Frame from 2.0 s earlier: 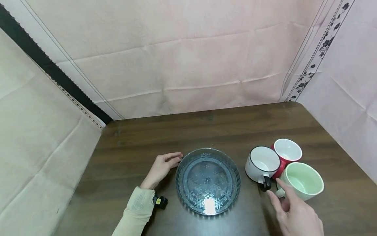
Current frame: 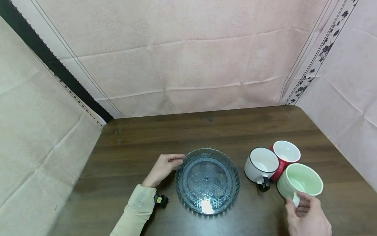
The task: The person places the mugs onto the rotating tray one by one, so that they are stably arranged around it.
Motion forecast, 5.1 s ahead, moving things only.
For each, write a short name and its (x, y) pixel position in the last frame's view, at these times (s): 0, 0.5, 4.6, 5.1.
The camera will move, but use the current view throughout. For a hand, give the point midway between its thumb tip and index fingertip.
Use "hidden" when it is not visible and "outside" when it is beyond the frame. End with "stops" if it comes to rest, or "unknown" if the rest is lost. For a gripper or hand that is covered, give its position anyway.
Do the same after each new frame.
light green mug: (300, 183) (301, 183) (290, 201) (286, 200)
right hand: (293, 195) (299, 200) (317, 211) (314, 209)

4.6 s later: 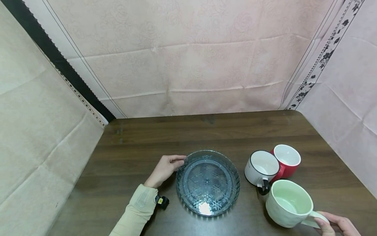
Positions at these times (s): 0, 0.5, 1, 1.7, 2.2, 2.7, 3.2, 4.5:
light green mug: (290, 204) (285, 203) (280, 200) (274, 197) (271, 196) (269, 195) (265, 194) (259, 196)
right hand: (316, 214) (313, 213) (308, 209) (300, 202) (297, 201) (294, 200) (290, 198) (282, 197)

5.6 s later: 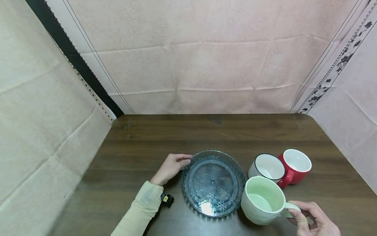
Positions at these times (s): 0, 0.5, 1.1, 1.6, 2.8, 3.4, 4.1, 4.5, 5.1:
light green mug: (263, 200) (260, 199) (257, 198) (253, 196) (247, 193) (240, 193) (238, 192) (235, 192) (232, 192)
right hand: (288, 203) (284, 202) (279, 200) (275, 199) (268, 197) (261, 195) (258, 194) (255, 193) (253, 192)

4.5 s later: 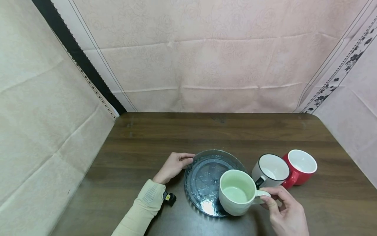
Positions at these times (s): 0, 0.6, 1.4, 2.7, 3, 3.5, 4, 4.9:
light green mug: (238, 192) (235, 192) (230, 193) (227, 192) (226, 192) (224, 192) (224, 192) (221, 193)
right hand: (259, 194) (256, 193) (251, 192) (248, 191) (247, 191) (245, 190) (244, 191) (241, 191)

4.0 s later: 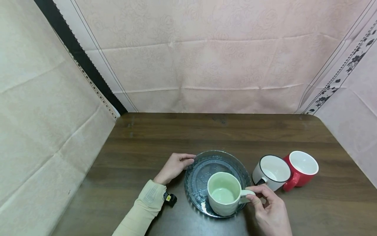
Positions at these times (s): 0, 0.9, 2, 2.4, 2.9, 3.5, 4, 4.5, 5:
light green mug: (224, 193) (222, 194) (219, 194) (220, 195) (219, 195) stops
right hand: (245, 192) (242, 192) (239, 194) (240, 194) (239, 196) (237, 197) (236, 198) stops

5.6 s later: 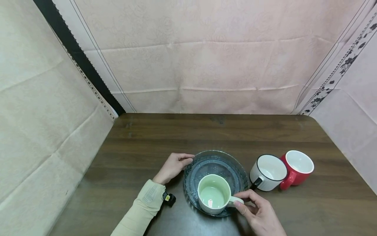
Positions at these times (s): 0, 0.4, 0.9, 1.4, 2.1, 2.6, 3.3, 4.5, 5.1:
right hand: (232, 200) (230, 202) (233, 200) (250, 193) (258, 185) (252, 182) (251, 183) (256, 188) (259, 190)

